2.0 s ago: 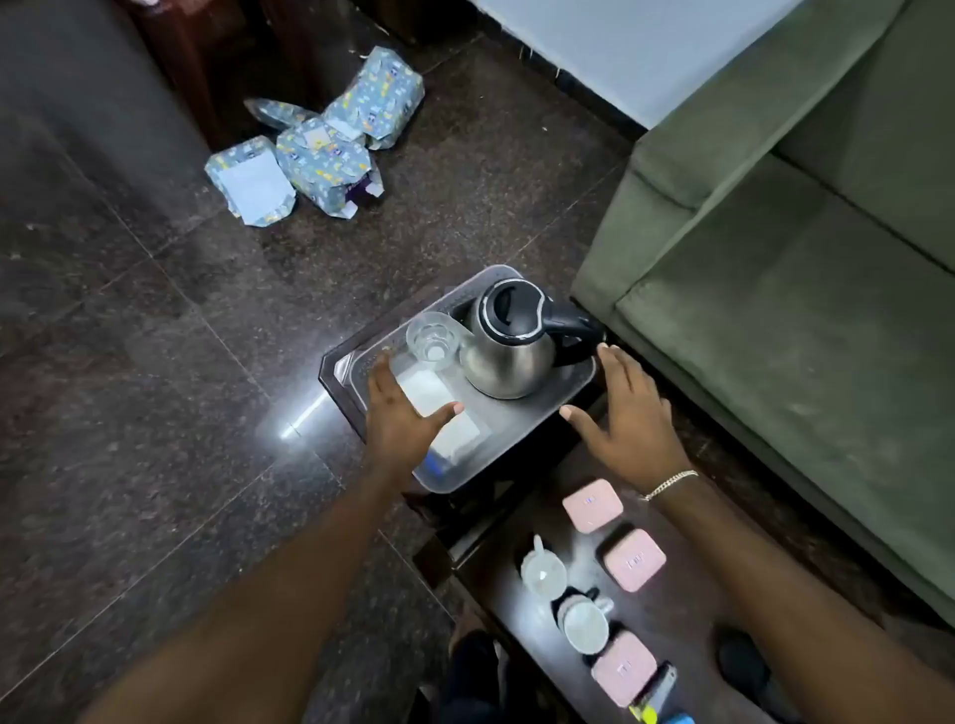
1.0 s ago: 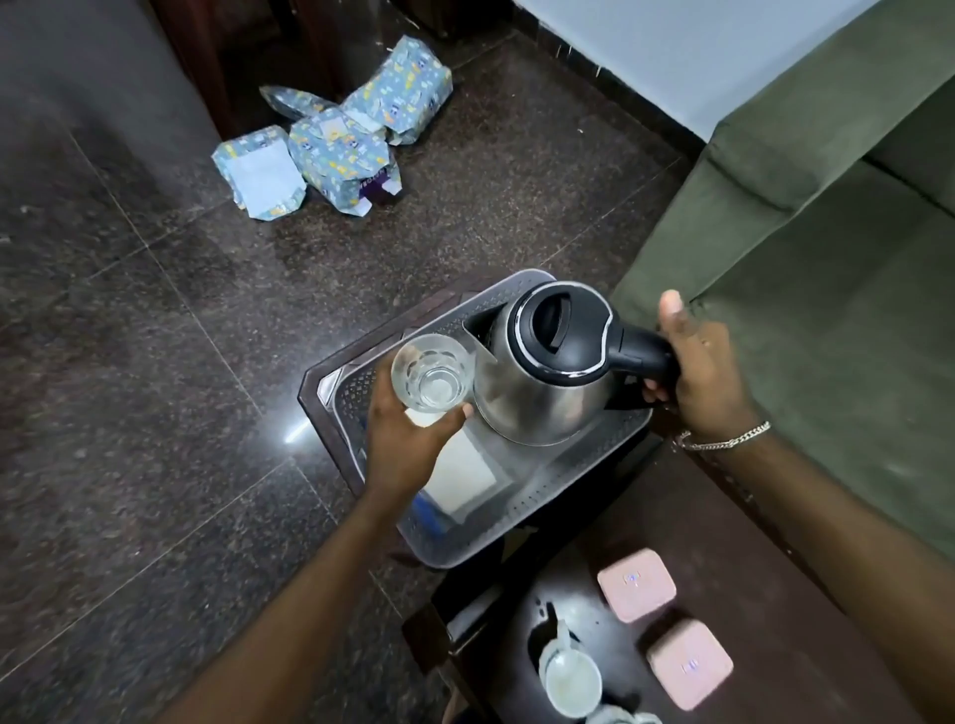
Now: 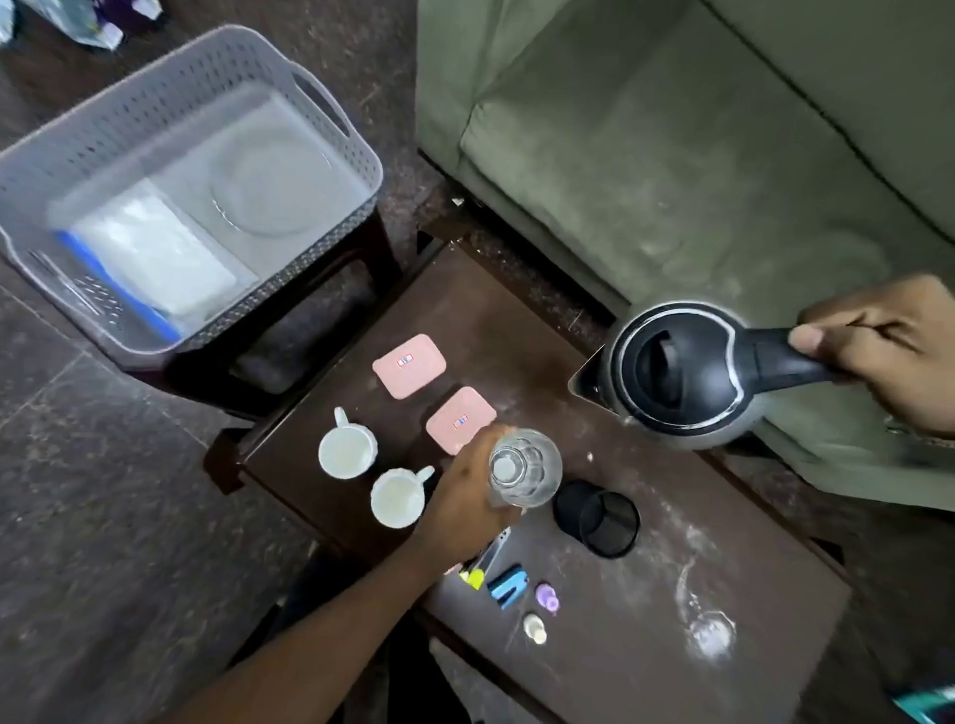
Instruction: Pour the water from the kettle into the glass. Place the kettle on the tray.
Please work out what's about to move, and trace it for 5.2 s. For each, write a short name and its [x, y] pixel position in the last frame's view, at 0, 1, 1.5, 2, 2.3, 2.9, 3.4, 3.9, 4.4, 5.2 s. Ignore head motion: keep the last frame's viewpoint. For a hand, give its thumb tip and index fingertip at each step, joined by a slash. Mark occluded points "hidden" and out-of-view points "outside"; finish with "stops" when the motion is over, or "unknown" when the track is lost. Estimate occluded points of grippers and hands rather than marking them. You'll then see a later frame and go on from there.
steel electric kettle: [686, 373] [663, 472] [662, 481] [663, 480] [661, 477] [658, 479] [648, 471] [666, 432] [589, 330] [276, 38]
left hand: [515, 504]/[519, 439] [521, 506]/[521, 443] [524, 506]/[520, 445] [524, 506]/[522, 449] [523, 506]/[521, 448] [519, 505]/[519, 447] [523, 512]/[519, 449] [548, 535]/[518, 428] [527, 404]/[477, 298] [240, 159]/[166, 47]
right hand: [797, 320]/[849, 363] [656, 500]/[723, 490] [655, 512]/[718, 495] [654, 516]/[713, 493] [643, 523]/[701, 494] [654, 542]/[694, 502] [674, 480]/[727, 484] [732, 421]/[745, 412] [712, 293]/[690, 318] outside/[388, 30]

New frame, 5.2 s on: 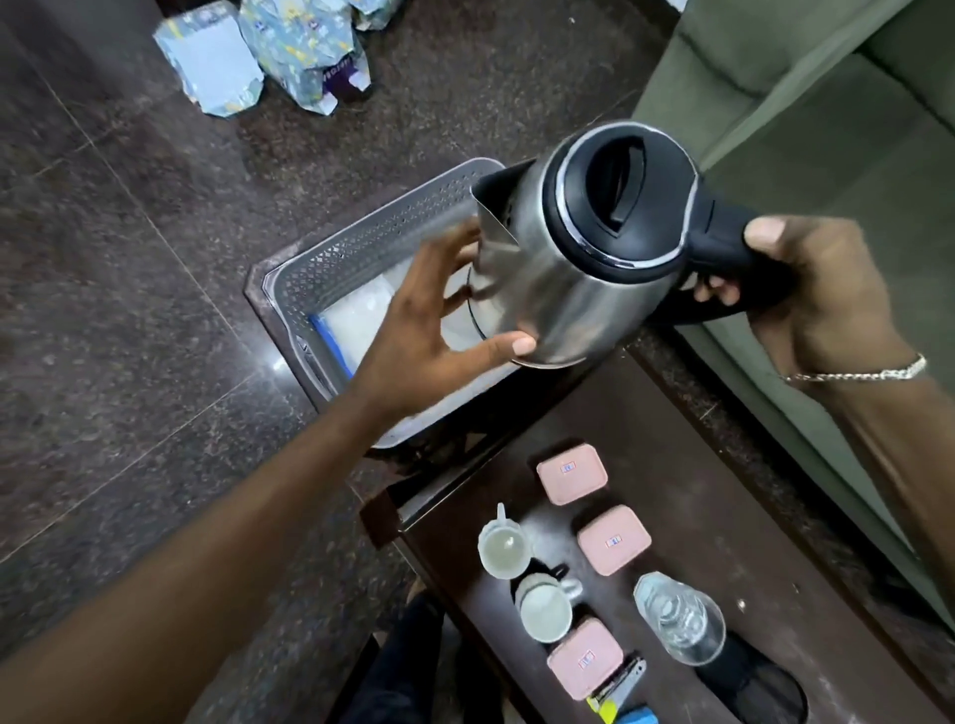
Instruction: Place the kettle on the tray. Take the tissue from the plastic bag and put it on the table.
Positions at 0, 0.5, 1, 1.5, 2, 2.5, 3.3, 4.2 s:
steel electric kettle: [589, 246] [481, 241] [489, 243] stops
clear zip bag with blue seal: [358, 321] [358, 321] [358, 321] [358, 321] [382, 346] [403, 347] [680, 460] [902, 689]
white folded tissue: [363, 316] [363, 316] [363, 316] [363, 316] [384, 342] [411, 332] [679, 433] [885, 620]
left hand: [530, 339]/[482, 233] [454, 311]/[412, 235] [458, 305]/[422, 221] [380, 347]/[349, 274] [382, 312]/[350, 325] [394, 345]/[384, 339] [662, 493]/[663, 513] outside
right hand: [744, 236]/[709, 261] [566, 220]/[566, 263] [573, 222]/[568, 259] [447, 296]/[471, 305] [374, 397]/[395, 352] [409, 365]/[423, 388] [712, 577]/[657, 502] [800, 653]/[773, 645]

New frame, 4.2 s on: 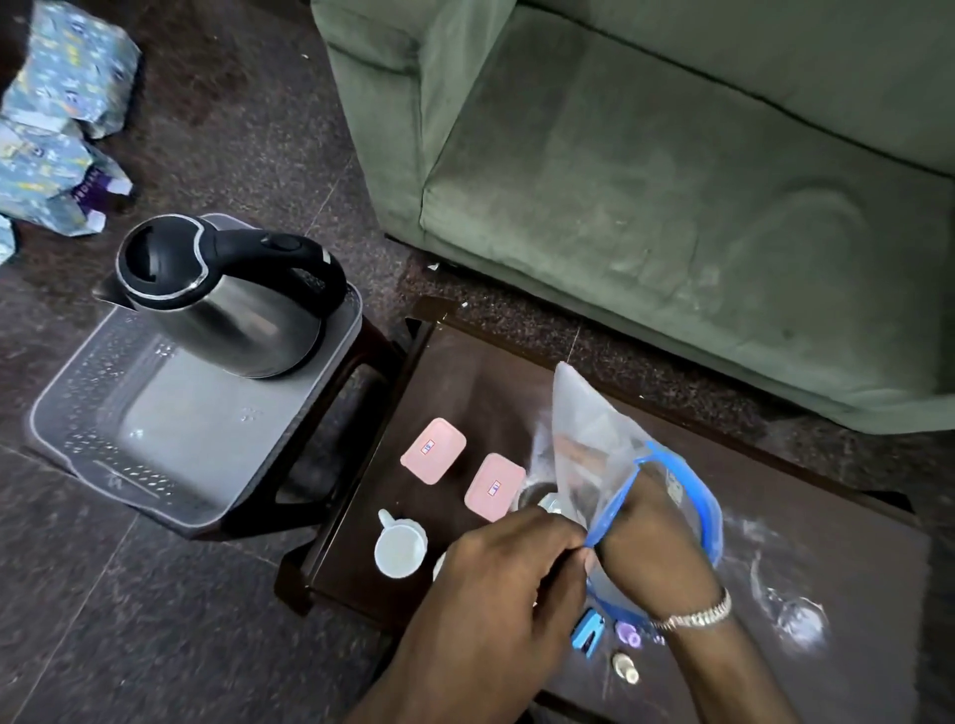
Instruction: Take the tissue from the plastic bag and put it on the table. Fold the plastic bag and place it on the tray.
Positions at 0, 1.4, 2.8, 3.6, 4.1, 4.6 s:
clear zip bag with blue seal: [627, 485] [551, 483] [602, 500] [701, 478] [650, 506] [634, 526]
white folded tissue: [592, 440] [697, 531] [685, 550] stops
left hand: [580, 547]/[580, 564] [520, 465]/[512, 497] [581, 498]/[588, 516] [647, 486]/[629, 410] [606, 495]/[612, 435] [568, 470]/[569, 471]
right hand: [593, 499]/[569, 504] [754, 524]/[776, 541] [637, 652]/[664, 558] [849, 488]/[784, 440] [694, 542]/[727, 486] [695, 541]/[700, 548]

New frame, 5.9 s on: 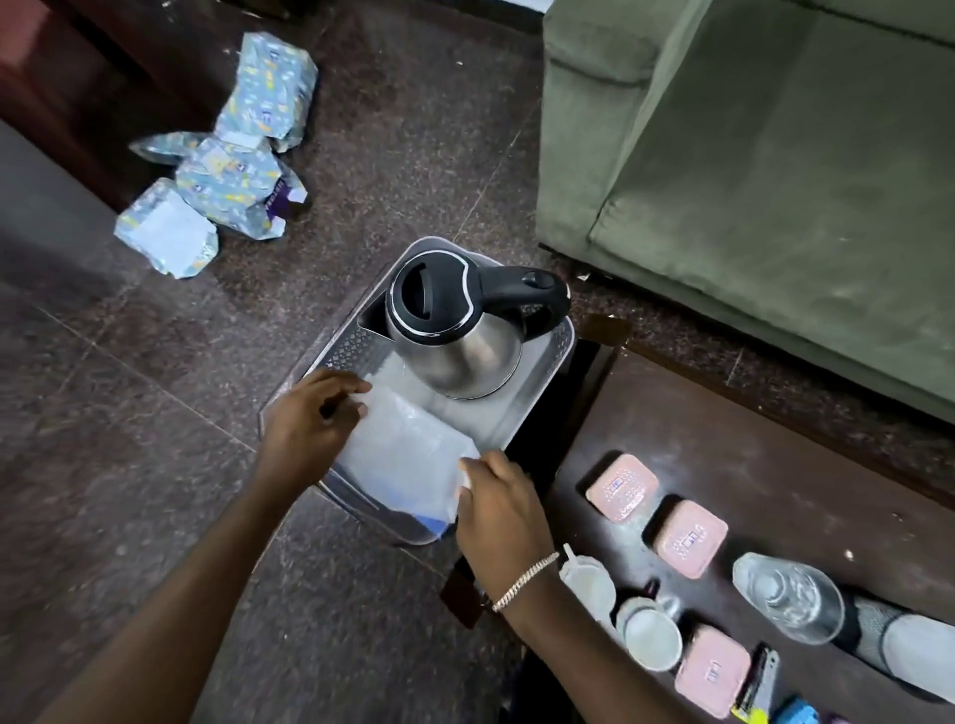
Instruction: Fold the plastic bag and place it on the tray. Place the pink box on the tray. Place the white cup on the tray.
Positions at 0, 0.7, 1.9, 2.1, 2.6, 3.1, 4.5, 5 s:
pink lidded box: [621, 487] [621, 487] [621, 487] [621, 487] [626, 478] [491, 459] [387, 438] [387, 438]
pink lidded box: [689, 539] [689, 539] [689, 539] [689, 539] [682, 534] [582, 505] [440, 474] [440, 474]
left hand: [358, 410]/[368, 393] [396, 466]/[406, 423] [462, 463]/[448, 427] [585, 499]/[581, 472] [617, 500]/[654, 470] [466, 508]/[518, 412] [427, 519]/[447, 424] [603, 635]/[594, 560]
right hand: [461, 492]/[457, 470] [424, 490]/[413, 467] [526, 535]/[513, 519] [653, 552]/[654, 523] [668, 571]/[703, 500] [558, 546]/[611, 451] [492, 548]/[530, 484] [631, 678]/[653, 608]

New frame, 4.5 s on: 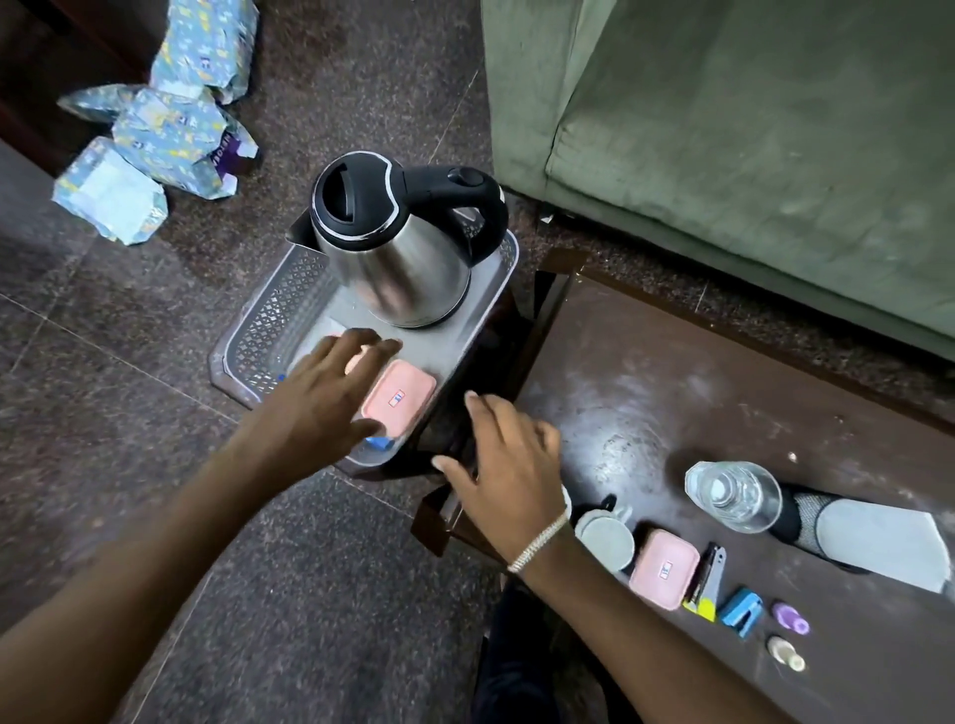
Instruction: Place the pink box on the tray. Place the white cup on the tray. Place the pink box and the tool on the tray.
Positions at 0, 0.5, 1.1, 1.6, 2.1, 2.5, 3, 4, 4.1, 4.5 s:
white cup: [564, 503] [555, 507] [450, 435] [304, 309] [320, 292] [333, 300] stops
white cup: [604, 540] [603, 540] [537, 443] [431, 343] [426, 349] stops
left hand: [377, 438]/[391, 341] [562, 544]/[552, 476] [463, 465]/[440, 387] [326, 338]/[298, 278] [335, 319]/[316, 265] [328, 329]/[335, 275] [347, 326]/[300, 264] [650, 598]/[661, 518] [653, 619]/[672, 531] [627, 598]/[666, 529]
right hand: [441, 458]/[477, 396] [588, 580]/[609, 516] [527, 474]/[554, 409] [411, 370]/[438, 316] [410, 373]/[437, 326] [406, 370]/[443, 333] [405, 373]/[445, 318] [717, 595]/[735, 587] [712, 590]/[733, 582] [709, 578]/[713, 580]

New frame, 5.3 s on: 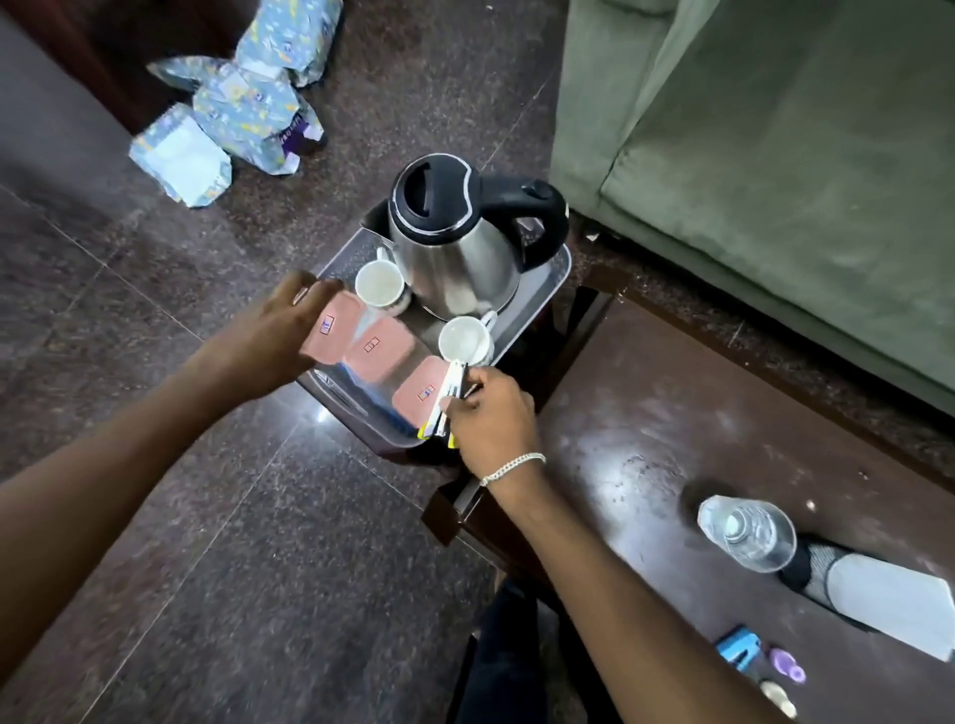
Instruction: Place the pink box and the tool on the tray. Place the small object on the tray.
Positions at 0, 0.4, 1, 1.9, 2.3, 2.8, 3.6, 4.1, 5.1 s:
metal tool with yellow tip: [443, 405] [417, 393] [408, 398] [411, 403] [413, 405] [413, 405] [413, 405] [413, 405] hidden
small blue stapler: [737, 648] [737, 648] [737, 648] [737, 648] [737, 648] [750, 651] [553, 462] [363, 358] [356, 356]
small cream bottle: [777, 697] [777, 697] [777, 697] [777, 697] [780, 700] [783, 703] [602, 493] [404, 352] [381, 341]
left hand: [320, 366]/[336, 290] [310, 358]/[332, 287] [316, 358]/[354, 289] [466, 456]/[484, 380] [658, 611]/[667, 530] [753, 683]/[730, 624] [557, 484]/[537, 468] [379, 375]/[355, 370] [463, 409]/[447, 384]
right hand: [448, 402]/[455, 394] [429, 398]/[439, 350] [433, 393]/[427, 368] [557, 490]/[566, 466] [715, 634]/[729, 611] [772, 699]/[792, 706] [596, 499]/[607, 492] [412, 358]/[409, 343] [500, 447]/[505, 424]

